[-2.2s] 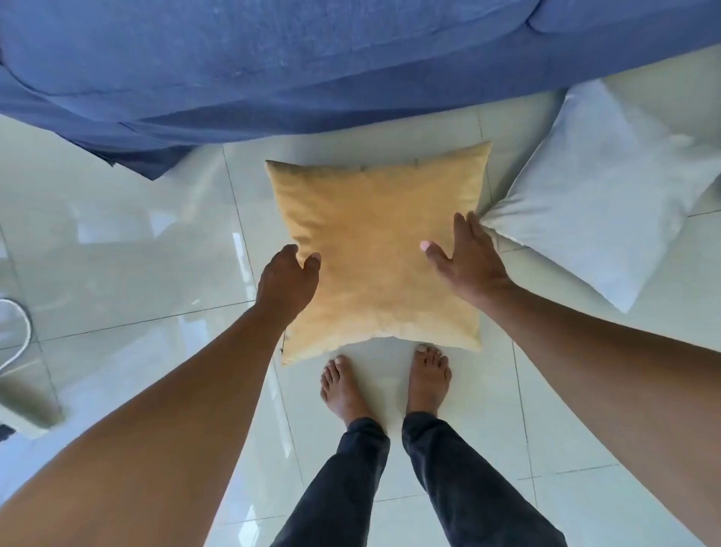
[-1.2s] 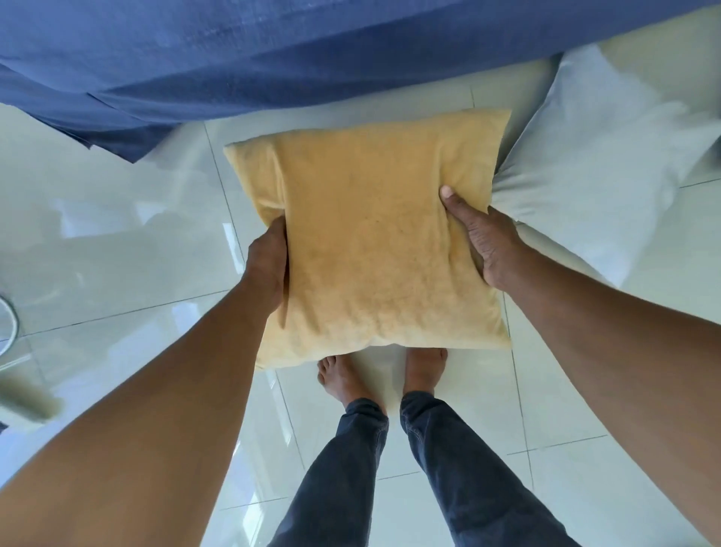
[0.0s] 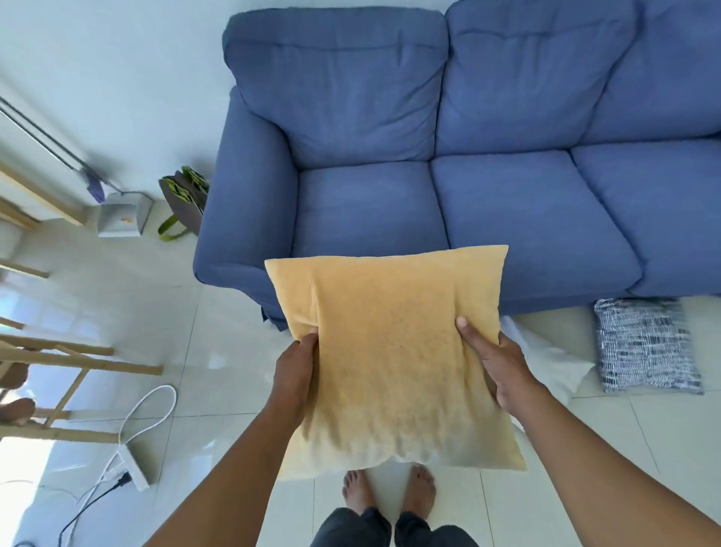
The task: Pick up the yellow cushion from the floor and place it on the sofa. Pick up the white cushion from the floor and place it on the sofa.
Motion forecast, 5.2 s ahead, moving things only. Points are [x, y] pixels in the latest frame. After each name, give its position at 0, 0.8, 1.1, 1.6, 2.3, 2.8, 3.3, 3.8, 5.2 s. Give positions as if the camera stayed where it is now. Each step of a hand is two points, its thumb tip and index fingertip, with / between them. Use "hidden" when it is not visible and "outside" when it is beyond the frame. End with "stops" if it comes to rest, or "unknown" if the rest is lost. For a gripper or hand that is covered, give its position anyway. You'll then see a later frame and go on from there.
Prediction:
yellow cushion: [392, 359] [366, 202] [349, 158] [358, 126] [359, 116] [357, 114] [354, 103] [354, 101] [339, 179]
left hand: [316, 331]/[330, 340] [298, 182]/[308, 196] [288, 141]/[299, 151] [302, 119]/[310, 124] [315, 116]/[321, 120] [320, 121]/[320, 123] [296, 84]/[297, 91] [287, 81]/[287, 78] [443, 110]/[441, 97]
right hand: [458, 317]/[461, 321] [422, 166]/[433, 177] [401, 118]/[414, 136] [397, 90]/[408, 111] [390, 117]/[401, 112] [386, 122]/[398, 118] [410, 64]/[416, 73] [418, 62]/[416, 62] [484, 126]/[512, 120]

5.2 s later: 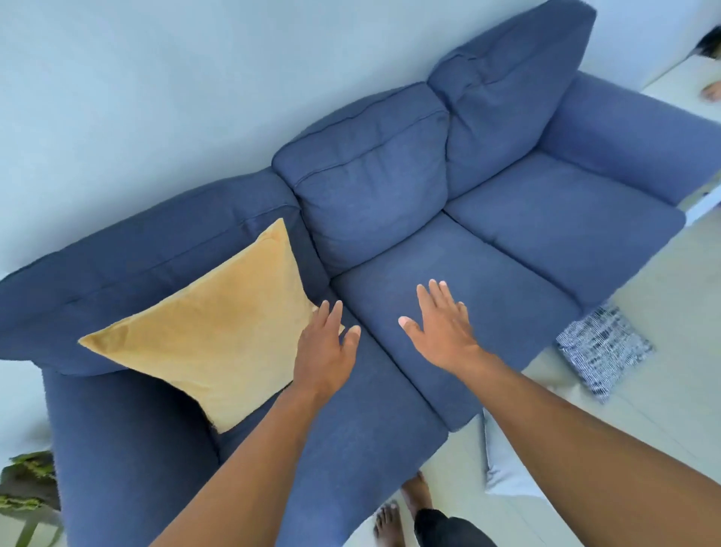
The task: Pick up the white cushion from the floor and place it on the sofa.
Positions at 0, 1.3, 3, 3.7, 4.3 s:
white cushion: [518, 453] [518, 453] [578, 437] outside outside
left hand: [350, 326]/[333, 300] [626, 400]/[612, 363] [561, 394]/[547, 396] [663, 346]/[655, 357] [629, 283]/[621, 283]
right hand: [404, 315]/[423, 285] [682, 445]/[714, 437] [634, 448]/[626, 466] outside outside

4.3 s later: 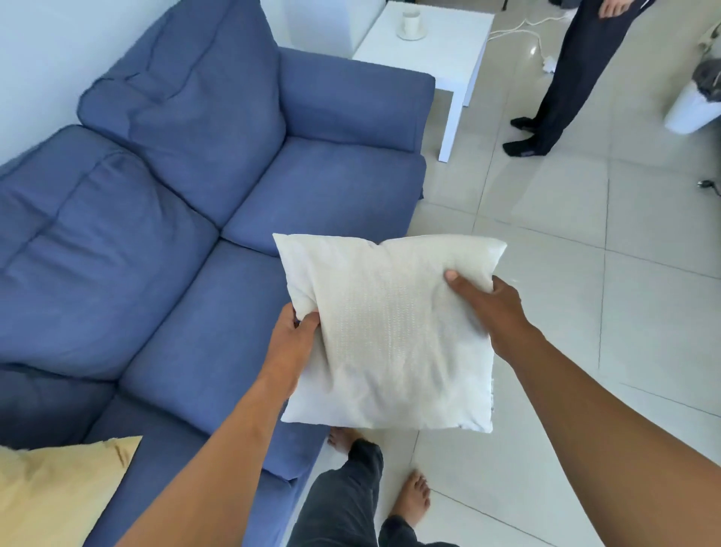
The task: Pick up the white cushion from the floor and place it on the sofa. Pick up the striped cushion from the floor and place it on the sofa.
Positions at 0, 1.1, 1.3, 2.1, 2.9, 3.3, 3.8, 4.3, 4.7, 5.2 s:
white cushion: [391, 332] [218, 302] [205, 298] [172, 291] [162, 288] [158, 290] [159, 296] stops
left hand: [313, 308]/[315, 305] [111, 331]/[115, 331] [106, 323]/[105, 324] [101, 312]/[90, 319] [27, 308]/[30, 306] [66, 318]/[63, 317] [171, 256]/[161, 259] [296, 227]/[273, 216] [408, 220]/[390, 204] [438, 238]/[427, 228]
right hand: [442, 270]/[452, 275] [161, 218]/[191, 222] [149, 215]/[174, 218] [144, 233]/[153, 222] [138, 192]/[137, 195] [127, 190]/[146, 201] [215, 220]/[224, 207] [344, 212]/[359, 192] [454, 222]/[471, 211] [471, 242]/[484, 238]

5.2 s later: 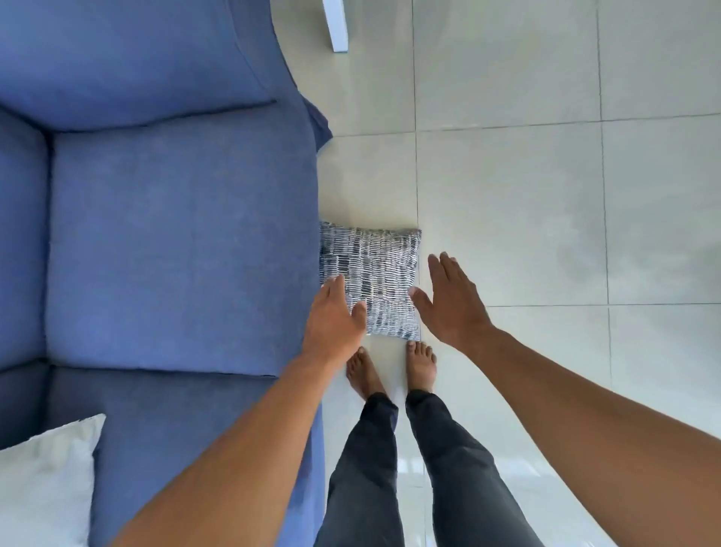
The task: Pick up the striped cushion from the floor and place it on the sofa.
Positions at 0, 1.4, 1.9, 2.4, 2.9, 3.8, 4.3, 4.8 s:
striped cushion: [372, 280] [399, 270] [380, 263] [264, 203] [13, 152] outside outside outside
left hand: [357, 297]/[336, 272] [369, 257]/[367, 266] [310, 256]/[307, 251] [142, 218]/[144, 211] outside outside outside outside
right hand: [414, 284]/[434, 253] [429, 241]/[434, 251] [451, 202]/[451, 206] [321, 71]/[343, 82] outside/[34, 2] outside outside outside

